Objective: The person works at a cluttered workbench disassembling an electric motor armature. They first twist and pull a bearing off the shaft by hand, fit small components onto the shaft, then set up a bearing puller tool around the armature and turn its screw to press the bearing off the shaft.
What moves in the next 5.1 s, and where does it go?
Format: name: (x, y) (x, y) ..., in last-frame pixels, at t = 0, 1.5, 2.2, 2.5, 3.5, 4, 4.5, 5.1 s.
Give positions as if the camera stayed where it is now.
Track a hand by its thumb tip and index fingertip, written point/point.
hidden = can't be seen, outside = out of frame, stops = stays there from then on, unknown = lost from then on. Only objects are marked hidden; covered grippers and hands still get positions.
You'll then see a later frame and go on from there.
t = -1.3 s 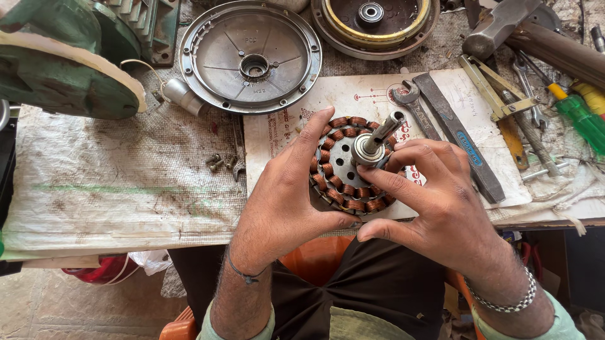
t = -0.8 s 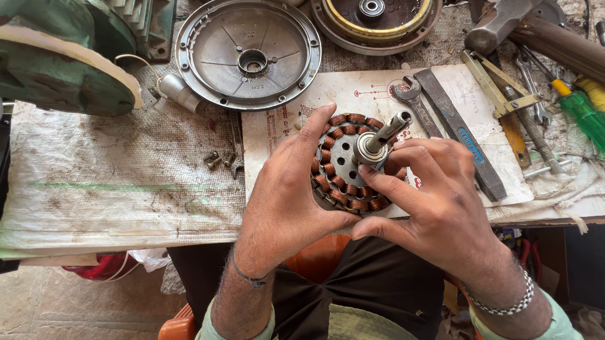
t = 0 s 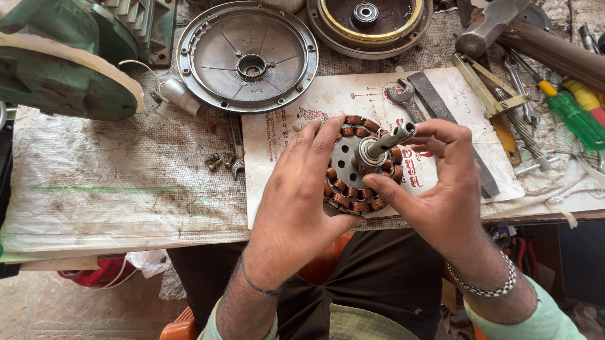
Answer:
copper-wound motor armature with shaft and bearing: (357, 164) (457, 223) (480, 180) (446, 172) (450, 196) (464, 195) (476, 197) (491, 204)
left hand: (360, 218)/(338, 109) (454, 267)/(458, 191) (535, 233)/(450, 122) (455, 216)/(465, 142) (445, 249)/(484, 178) (456, 250)/(495, 168) (477, 254)/(524, 170) (484, 259)/(533, 171)
right hand: (372, 178)/(420, 129) (460, 227)/(490, 183) (519, 189)/(535, 132) (484, 177)/(474, 130) (483, 188)/(473, 177) (484, 208)/(489, 173) (499, 213)/(505, 175) (509, 217)/(519, 172)

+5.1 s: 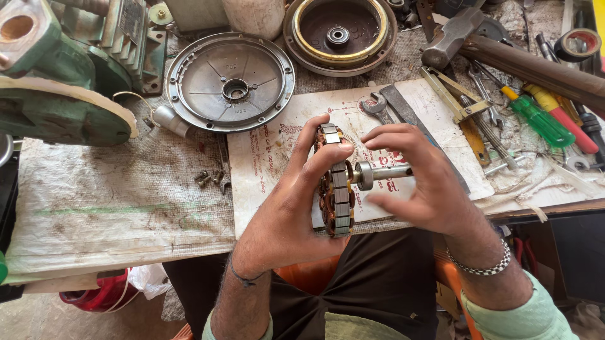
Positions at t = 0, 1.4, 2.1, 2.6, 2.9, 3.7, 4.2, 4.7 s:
copper-wound motor armature with shaft and bearing: (337, 180) (323, 179) (314, 180) (313, 180) (312, 185) (313, 182) stops
left hand: (348, 237)/(354, 143) (331, 242)/(337, 142) (322, 240)/(325, 142) (320, 242)/(321, 142) (316, 246)/(316, 147) (317, 241)/(320, 146) (320, 242)/(321, 147) (324, 246)/(324, 147)
right hand: (371, 195)/(372, 151) (356, 196)/(358, 142) (345, 199)/(349, 150) (347, 188)/(339, 153) (345, 197)/(342, 159) (339, 196)/(335, 159) (339, 199)/(339, 159) (345, 188)/(345, 158)

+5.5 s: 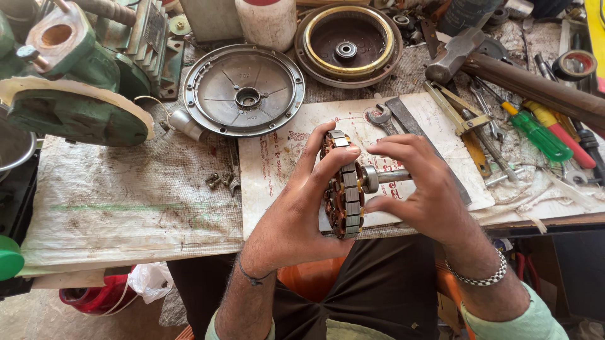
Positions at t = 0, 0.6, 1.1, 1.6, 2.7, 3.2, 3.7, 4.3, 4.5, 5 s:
copper-wound motor armature with shaft and bearing: (346, 183) (345, 184) (339, 184) (334, 187) (333, 189) (333, 188) (333, 183) (341, 183) (339, 182) (335, 183)
left hand: (350, 243)/(358, 149) (349, 244)/(357, 149) (345, 242)/(351, 147) (340, 245)/(346, 152) (336, 248)/(343, 153) (338, 246)/(342, 150) (339, 243)/(344, 145) (348, 241)/(353, 148) (343, 242)/(352, 151) (335, 242)/(347, 153)
right hand: (366, 202)/(376, 155) (367, 202)/(371, 155) (364, 193)/(365, 159) (354, 207)/(365, 156) (354, 207)/(363, 165) (351, 204)/(360, 160) (360, 198)/(378, 152) (376, 240)/(376, 170) (390, 260)/(377, 168) (434, 250)/(381, 162)

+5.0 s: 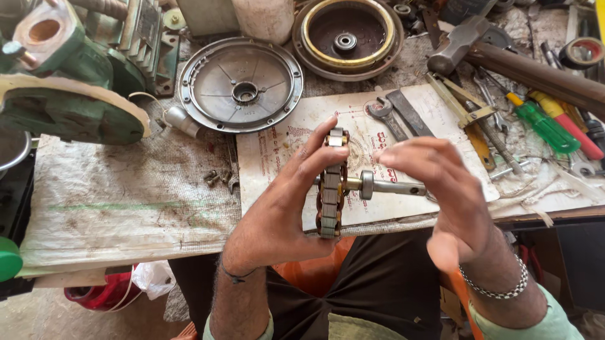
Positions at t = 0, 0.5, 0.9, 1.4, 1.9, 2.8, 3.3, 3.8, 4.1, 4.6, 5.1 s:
copper-wound motor armature with shaft and bearing: (334, 182) (323, 185) (324, 187) (320, 188) (332, 189) (326, 194) (335, 195) (343, 199) (336, 199) (325, 195) (322, 201)
left hand: (335, 245)/(345, 149) (326, 245)/(335, 153) (326, 248)/(337, 155) (329, 245)/(332, 155) (334, 248)/(345, 156) (333, 255)/(340, 161) (339, 255)/(347, 158) (344, 262)/(355, 163) (341, 261)/(349, 161) (332, 258)/(335, 161) (328, 261)/(331, 167)
right hand: (445, 258)/(384, 158) (421, 251)/(382, 138) (429, 270)/(384, 151) (404, 274)/(372, 156) (415, 265)/(392, 152) (414, 290)/(380, 161) (433, 295)/(395, 168) (415, 286)/(393, 162) (404, 291)/(382, 166) (352, 212)/(356, 181) (347, 219)/(352, 183)

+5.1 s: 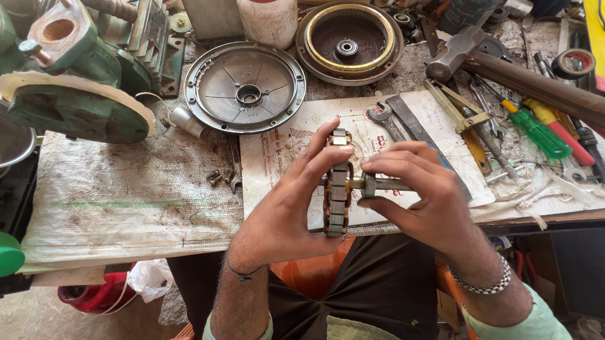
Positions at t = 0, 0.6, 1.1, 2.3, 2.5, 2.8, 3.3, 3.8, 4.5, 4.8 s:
copper-wound motor armature with shaft and bearing: (338, 183) (338, 181) (341, 179) (343, 175) (345, 167) (346, 162) (338, 146) (315, 147) (330, 146) (343, 155)
large open-ended steel wrench: (399, 137) (399, 137) (399, 137) (399, 137) (399, 137) (399, 137) (409, 138) (405, 137) (407, 122) (424, 107)
left hand: (344, 242)/(351, 147) (344, 242)/(351, 147) (346, 240)/(354, 143) (366, 252)/(335, 127) (367, 227)/(330, 126) (324, 173)/(332, 137) (357, 183)/(327, 125) (329, 178)/(296, 124) (341, 176)/(328, 125) (314, 169)/(334, 134)
right hand: (361, 202)/(368, 167) (368, 204)/(373, 160) (387, 181)/(387, 156) (430, 157)/(431, 134) (432, 155)/(434, 131) (427, 152)/(430, 132) (411, 161)/(431, 149) (411, 156)/(423, 158) (425, 136)/(432, 137) (442, 132)/(439, 127)

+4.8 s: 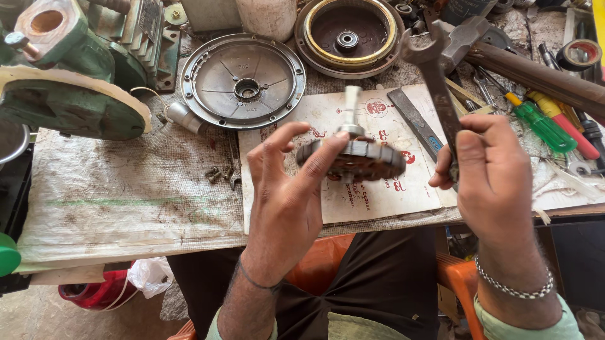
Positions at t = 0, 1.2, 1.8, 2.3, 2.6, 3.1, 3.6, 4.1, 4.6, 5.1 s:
copper-wound motor armature with shaft and bearing: (351, 158) (332, 166) (341, 165) (348, 164) (347, 166) (343, 173) (359, 171) (362, 170) (363, 167) (358, 169)
large open-ended steel wrench: (443, 106) (364, 156) (371, 158) (396, 171) (410, 184) (406, 178) (385, 163) (399, 172) (417, 169) (457, 122)
left hand: (319, 172)/(342, 135) (372, 198)/(295, 111) (380, 202)/(303, 103) (393, 200)/(310, 110) (393, 201)/(309, 111) (384, 198)/(304, 114) (391, 215)/(323, 111) (401, 202)/(322, 116) (403, 200)/(326, 114) (376, 204)/(330, 106)
right hand: (460, 132)/(455, 127) (390, 209)/(393, 179) (401, 217)/(405, 180) (411, 229)/(420, 196) (412, 239)/(424, 215) (415, 238)/(430, 201) (413, 228)/(427, 194) (411, 225)/(425, 187) (425, 228)/(446, 188) (476, 167)/(489, 127)

